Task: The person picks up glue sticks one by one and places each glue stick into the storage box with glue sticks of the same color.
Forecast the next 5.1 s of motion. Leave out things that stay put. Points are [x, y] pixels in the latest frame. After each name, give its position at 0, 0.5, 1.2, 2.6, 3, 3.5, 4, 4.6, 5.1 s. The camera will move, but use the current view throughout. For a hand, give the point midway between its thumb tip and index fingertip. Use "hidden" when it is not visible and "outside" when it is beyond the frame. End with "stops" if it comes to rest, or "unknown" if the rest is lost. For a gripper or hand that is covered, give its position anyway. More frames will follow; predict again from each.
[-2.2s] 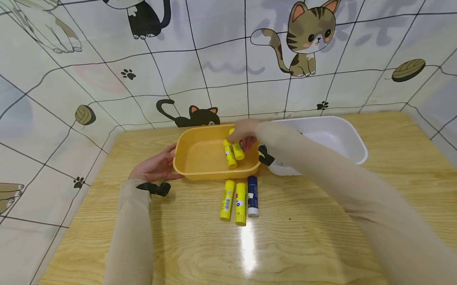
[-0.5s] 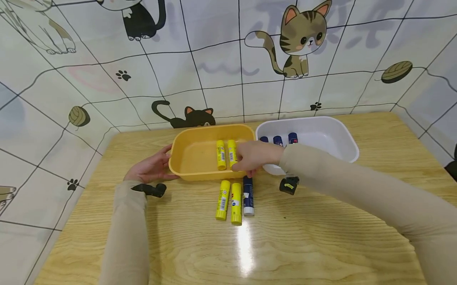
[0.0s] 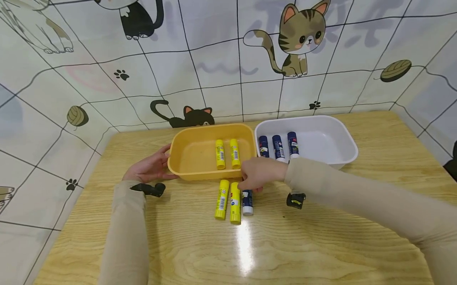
dark blue glue stick: [247, 198] [247, 196] [250, 195] [270, 189] [273, 166] [280, 145] [287, 139] [282, 148] [281, 147]
right hand: [249, 191] [253, 199] [251, 198] [272, 190] [277, 167] [284, 146] [290, 141] [289, 146] [290, 149]

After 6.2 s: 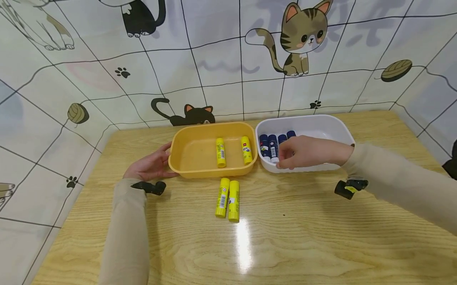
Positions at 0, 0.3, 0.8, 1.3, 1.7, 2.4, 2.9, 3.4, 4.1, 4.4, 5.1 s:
yellow glue stick: [233, 201] [233, 201] [233, 201] [233, 201] [234, 202] [237, 202] [243, 203] [252, 204] [255, 178] [248, 157] [243, 156]
right hand: [282, 167] [277, 178] [264, 194] [251, 199] [240, 205] [237, 202] [242, 202] [252, 204] [257, 175] [253, 154] [246, 154]

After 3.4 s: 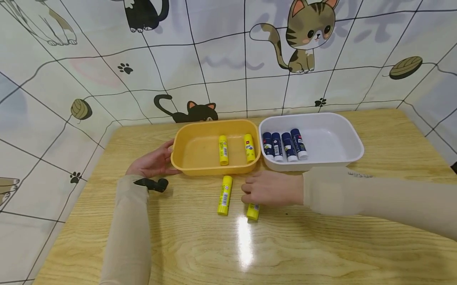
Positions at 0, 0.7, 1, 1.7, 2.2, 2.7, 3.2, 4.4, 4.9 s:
yellow glue stick: [255, 203] [259, 178] [252, 156] [246, 155] [244, 154] stops
right hand: [255, 203] [260, 173] [256, 153] [249, 152] [246, 157] [244, 155] [240, 161] [235, 187] [227, 195]

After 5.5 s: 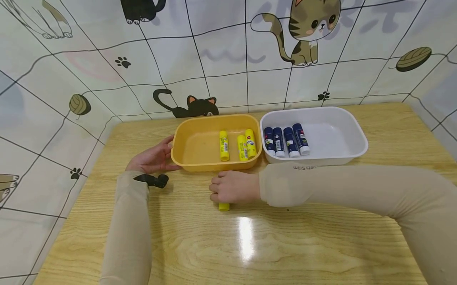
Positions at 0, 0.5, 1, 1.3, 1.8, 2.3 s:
yellow glue stick: [225, 196] [227, 198] [234, 204] [233, 205] [231, 183] [230, 157]
right hand: [221, 199] [223, 201] [230, 206] [230, 205] [232, 182] [232, 157]

